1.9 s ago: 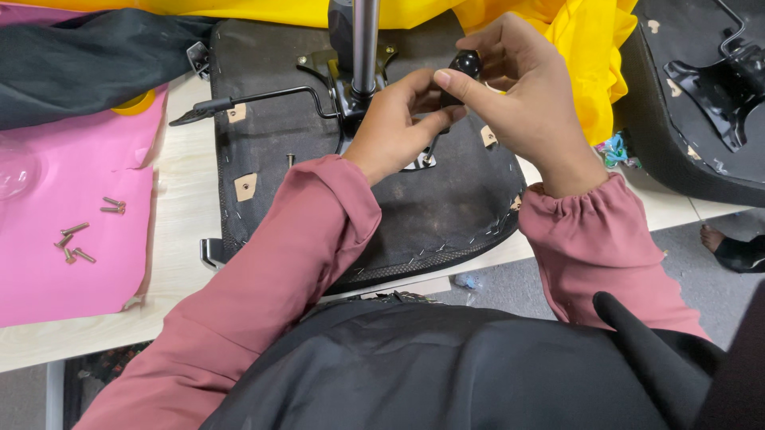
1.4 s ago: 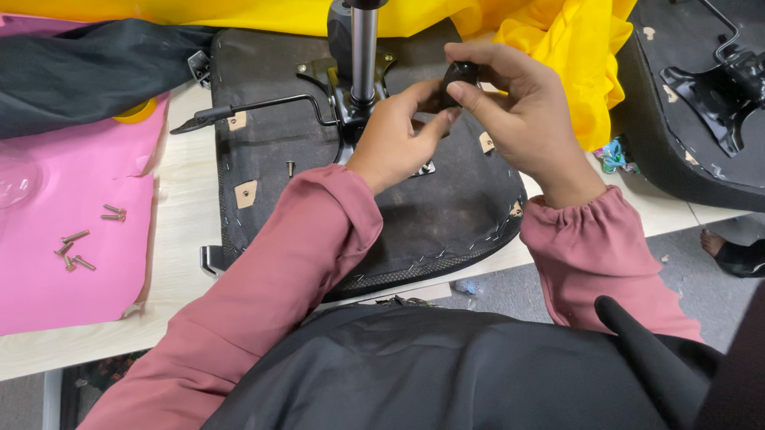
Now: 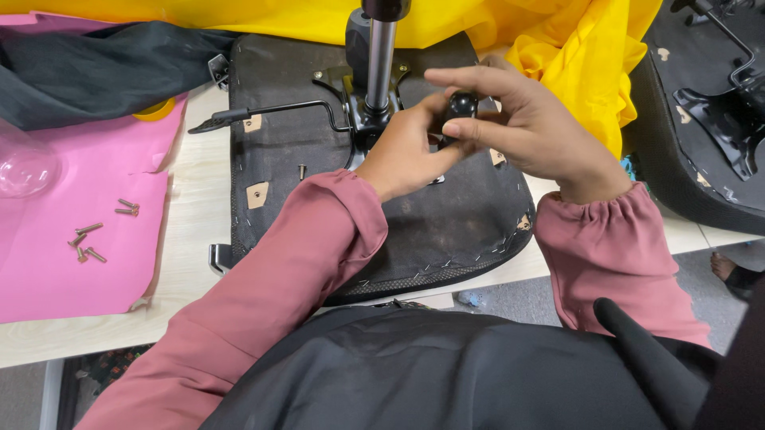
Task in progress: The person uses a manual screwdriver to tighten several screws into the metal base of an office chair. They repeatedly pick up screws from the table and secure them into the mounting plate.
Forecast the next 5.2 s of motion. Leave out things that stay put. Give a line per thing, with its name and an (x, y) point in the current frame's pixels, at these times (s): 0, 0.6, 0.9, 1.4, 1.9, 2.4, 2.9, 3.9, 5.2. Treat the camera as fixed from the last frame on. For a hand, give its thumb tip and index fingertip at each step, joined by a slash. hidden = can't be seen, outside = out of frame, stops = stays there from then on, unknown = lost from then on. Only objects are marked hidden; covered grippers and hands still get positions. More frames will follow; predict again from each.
black-handled screwdriver: (455, 124) (459, 110) (454, 118) (453, 112) (471, 115) (467, 116) (453, 118) stops
left hand: (476, 147)/(473, 98) (468, 135)/(464, 118) (468, 149)/(452, 119) (477, 133)/(473, 109) (470, 134)/(469, 119) (465, 143)/(460, 119) (470, 146)/(453, 121) (457, 138)/(458, 129) (452, 129)/(457, 110)
right hand: (455, 131)/(436, 82) (460, 113)/(454, 70) (445, 114)/(440, 83) (448, 102)/(443, 68) (456, 101)/(462, 71) (458, 74)/(466, 68) (447, 101)/(446, 70) (470, 106)/(461, 63) (457, 108)/(453, 54)

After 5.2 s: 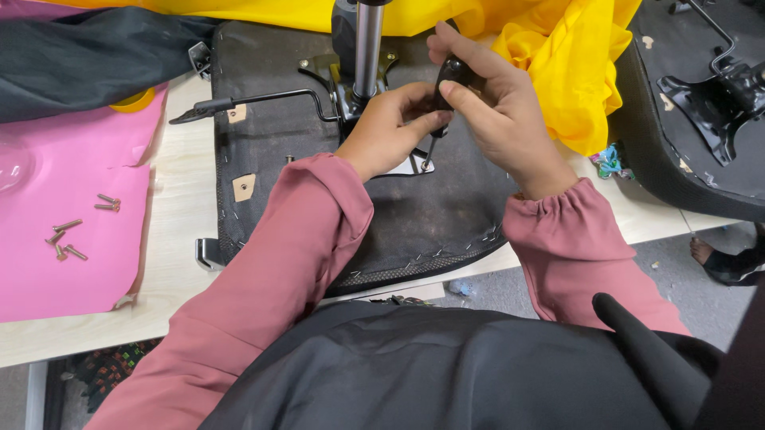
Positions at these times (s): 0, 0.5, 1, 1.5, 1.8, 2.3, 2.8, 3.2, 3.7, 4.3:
black-handled screwdriver: (445, 100) (448, 97) (445, 96) (445, 99) (449, 102) (454, 103) (460, 98) (442, 95) (435, 94) (434, 91)
metal screw: (423, 167) (423, 165) (423, 163) (423, 167) (421, 163) (421, 163) (421, 161) (422, 156) (422, 150) (423, 145)
left hand: (445, 117)/(450, 97) (444, 119)/(446, 104) (448, 115)/(448, 104) (438, 131)/(445, 106) (410, 172)/(411, 136) (410, 174)/(417, 159) (414, 173)/(419, 163) (416, 171)/(416, 157) stops
right hand: (451, 94)/(447, 37) (458, 87)/(449, 42) (450, 90)/(444, 44) (438, 89)/(442, 50) (452, 91)/(449, 43) (440, 86)/(451, 39) (464, 69)/(465, 35) (445, 85)/(432, 33) (428, 96)/(421, 53) (422, 85)/(418, 25)

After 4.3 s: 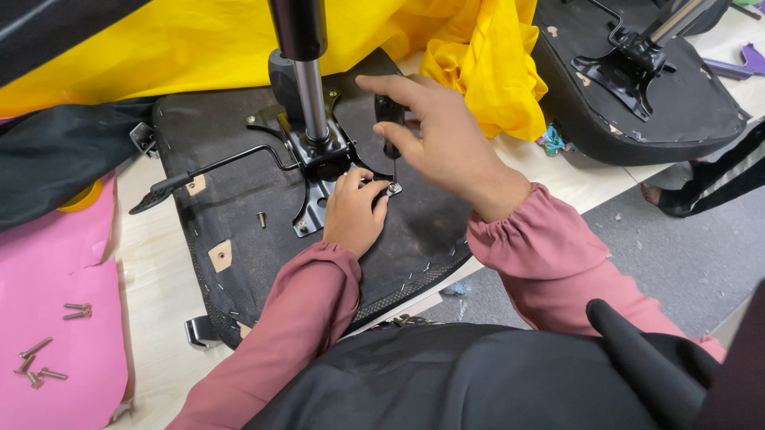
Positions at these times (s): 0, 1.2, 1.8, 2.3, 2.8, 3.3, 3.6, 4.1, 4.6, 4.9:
black-handled screwdriver: (391, 134) (352, 152) (329, 171) (336, 169) (322, 159) (313, 165) stops
metal screw: (261, 220) hidden hidden hidden hidden hidden hidden hidden (311, 235) (306, 235)
metal screw: (393, 188) (403, 213) stops
left hand: (386, 199)/(387, 186) (312, 223)/(260, 199) (319, 228)/(295, 216) (322, 234)/(292, 232) (311, 245)/(298, 239) (283, 239)/(280, 241) (271, 219)/(267, 222) (326, 234)/(315, 225) (328, 238)/(313, 235) (324, 237)/(305, 240)
right hand: (378, 130)/(361, 78) (342, 157)/(328, 104) (324, 167)/(302, 114) (330, 158)/(309, 111) (313, 150)/(303, 85) (301, 154)/(287, 97) (305, 158)/(290, 103) (310, 154)/(293, 92) (314, 154)/(299, 98) (315, 161)/(297, 104)

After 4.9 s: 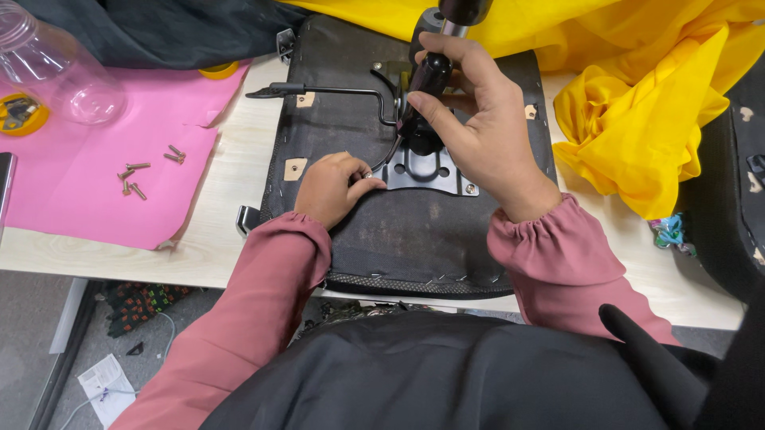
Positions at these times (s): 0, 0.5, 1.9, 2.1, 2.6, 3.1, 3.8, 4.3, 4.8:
black-handled screwdriver: (416, 105) (416, 107) (424, 107) (417, 102) (404, 89) (398, 85) (387, 98) stops
metal screw: (368, 174) (372, 176) (384, 167) (374, 164) (378, 162) (378, 160) (378, 168) stops
left hand: (382, 185)/(365, 180) (378, 185)/(373, 172) (383, 173)/(386, 161) (384, 175)/(382, 154) (388, 169)/(379, 160) (389, 169)/(381, 158) (388, 171)/(381, 161) (378, 179)/(380, 165) (378, 178)/(375, 167)
right hand: (415, 101)/(426, 42) (415, 102)/(426, 43) (428, 99)/(446, 42) (419, 93)/(439, 37) (396, 93)/(404, 30) (387, 87)/(386, 26) (376, 98)/(375, 34) stops

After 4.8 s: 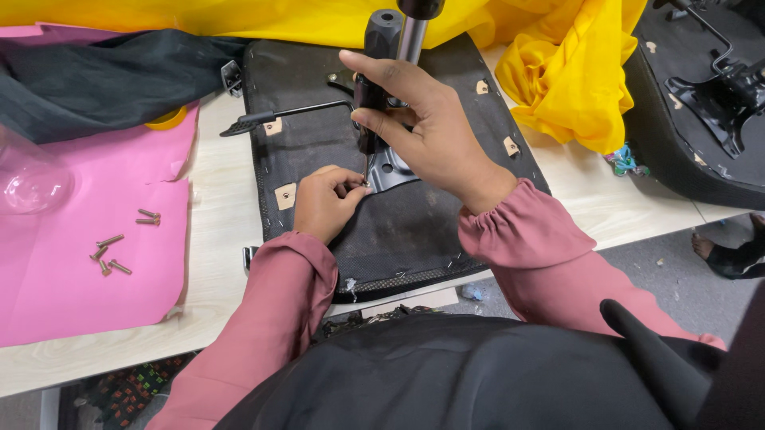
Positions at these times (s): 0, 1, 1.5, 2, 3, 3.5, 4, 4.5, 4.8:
black-handled screwdriver: (367, 122) (367, 130) (368, 134) (359, 127) (353, 137) (351, 135) (361, 136) (373, 129) (363, 140)
left hand: (368, 190)/(362, 180) (366, 194)/(365, 182) (333, 160)/(344, 136) (373, 146)/(359, 131) (373, 157)/(357, 143) (359, 153)/(366, 137) (370, 198)/(359, 179) (338, 190)/(351, 164) (381, 168)/(361, 156)
right hand: (359, 118)/(346, 56) (349, 120)/(340, 76) (348, 125)/(336, 76) (366, 109)/(340, 69) (346, 129)/(324, 93) (346, 122)/(322, 82) (359, 120)/(332, 73) (345, 116)/(346, 77) (355, 114)/(327, 72)

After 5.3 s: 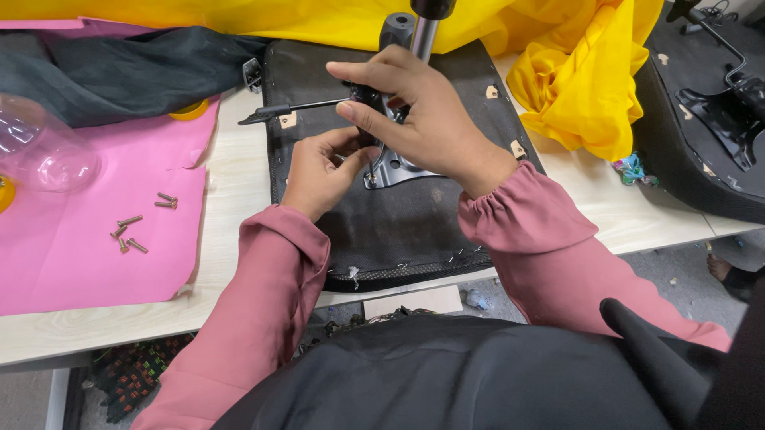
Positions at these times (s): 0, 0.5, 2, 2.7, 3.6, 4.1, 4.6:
left hand: (374, 153)/(373, 139) (375, 141)/(365, 125) (366, 137)/(363, 130) (377, 152)/(370, 129) (380, 139)/(375, 131) (385, 138)/(365, 129) (380, 134)/(368, 135)
right hand: (351, 114)/(340, 72) (355, 111)/(344, 66) (350, 104)/(330, 71) (340, 113)/(323, 68) (351, 104)/(339, 72) (350, 107)/(334, 82) (362, 105)/(337, 81)

